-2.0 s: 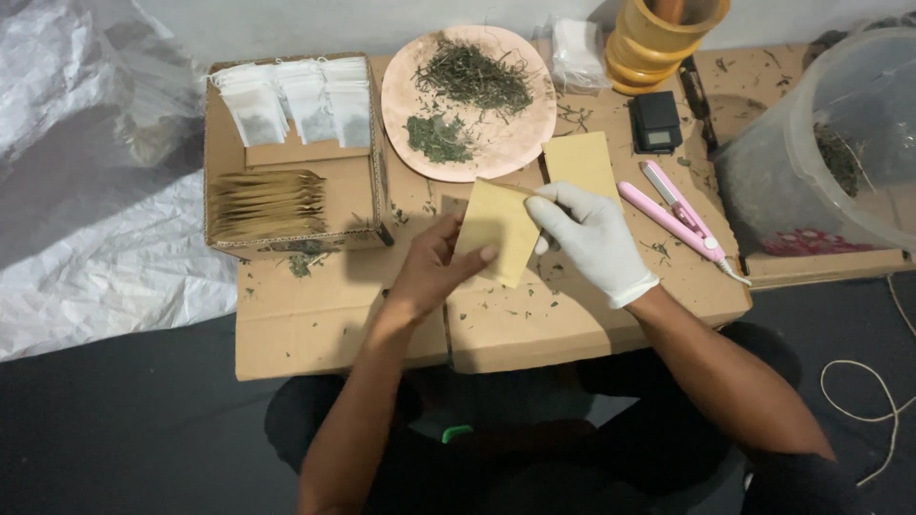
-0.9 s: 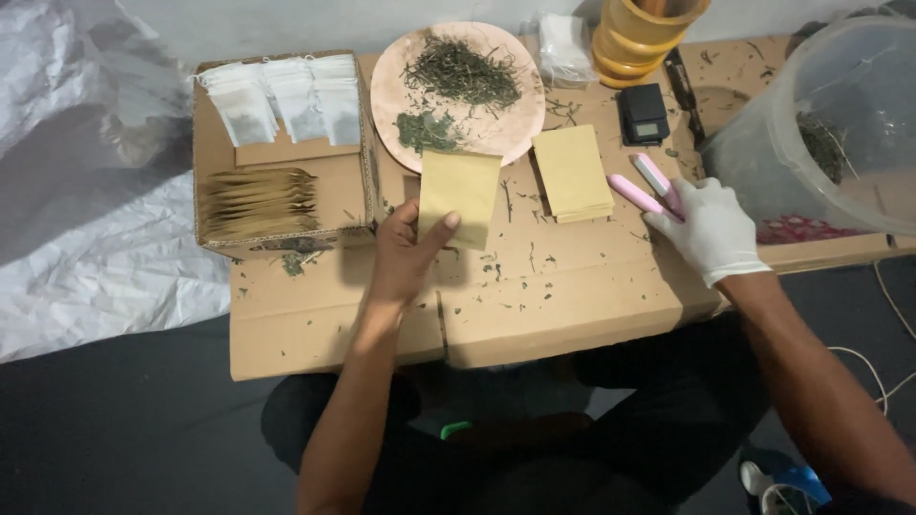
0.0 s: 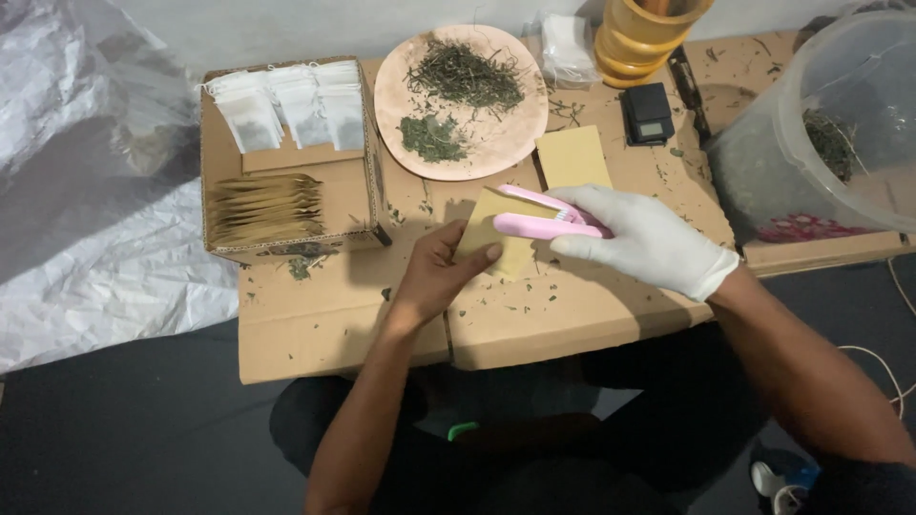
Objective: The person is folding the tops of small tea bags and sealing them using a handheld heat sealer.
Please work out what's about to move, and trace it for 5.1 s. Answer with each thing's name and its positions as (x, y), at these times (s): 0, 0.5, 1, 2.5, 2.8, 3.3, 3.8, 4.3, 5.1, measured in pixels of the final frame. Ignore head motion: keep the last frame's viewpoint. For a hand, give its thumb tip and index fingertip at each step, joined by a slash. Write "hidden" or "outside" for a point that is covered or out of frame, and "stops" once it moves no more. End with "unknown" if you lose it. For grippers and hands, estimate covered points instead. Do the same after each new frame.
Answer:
tan paper tea pouch: (499, 237) (502, 234) (503, 235) hidden hidden (517, 217) (517, 218) (517, 218) (496, 233)
pink handheld heat sealer: (555, 219) (547, 208) (545, 208) (542, 204) (542, 207) (539, 208) (535, 214) (534, 216) (536, 203)
left hand: (502, 250)/(498, 240) (502, 252)/(499, 238) (500, 251)/(500, 237) (503, 221)/(524, 207) (495, 240)/(524, 221) (490, 241)/(522, 223) (491, 235)/(512, 218) (494, 234)/(503, 213) (481, 232)/(486, 222)
right hand: (556, 251)/(552, 200) (547, 237)/(540, 194) (543, 235)/(537, 195) (530, 225)/(529, 194) (530, 227)/(525, 200) (528, 228)/(529, 204) (525, 231)/(529, 210) (525, 235)/(524, 212) (532, 234)/(525, 195)

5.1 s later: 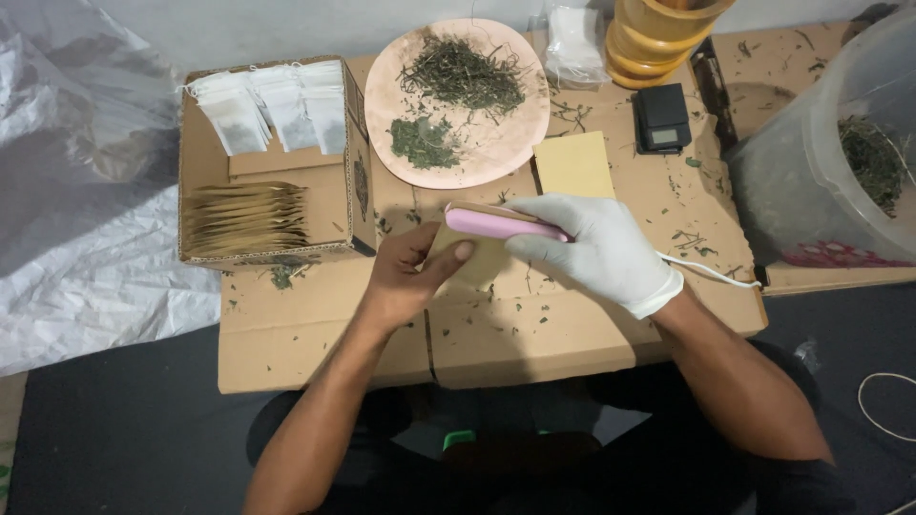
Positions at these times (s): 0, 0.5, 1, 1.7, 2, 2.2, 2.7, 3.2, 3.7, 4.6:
left hand: (462, 248)/(471, 236) (472, 258)/(474, 246) (477, 271)/(474, 236) (427, 226)/(435, 283) (426, 230)/(459, 263) (425, 229)/(456, 262) (467, 265)/(482, 259) (465, 279)/(478, 256) (467, 277)/(479, 253) (475, 270)/(483, 254)
right hand: (513, 255)/(509, 210) (518, 236)/(511, 211) (521, 236)/(512, 211) (518, 240)/(509, 215) (516, 237)/(507, 213) (518, 237)/(510, 210) (515, 237)/(507, 217) (515, 245)/(507, 221) (514, 245)/(506, 222) (518, 235)/(510, 201)

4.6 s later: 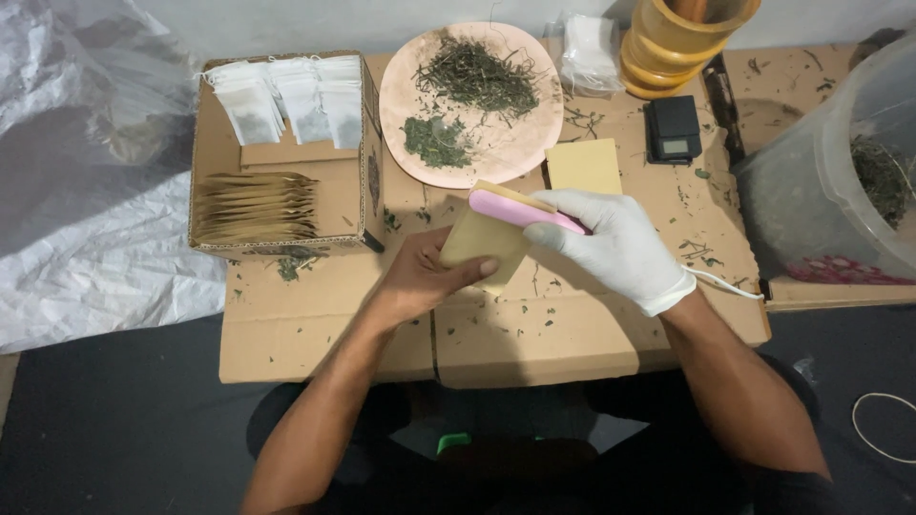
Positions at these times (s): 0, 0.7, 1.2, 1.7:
left hand: (484, 269)/(492, 253) (482, 260)/(483, 267) (482, 259)/(478, 277) (483, 258)/(483, 271)

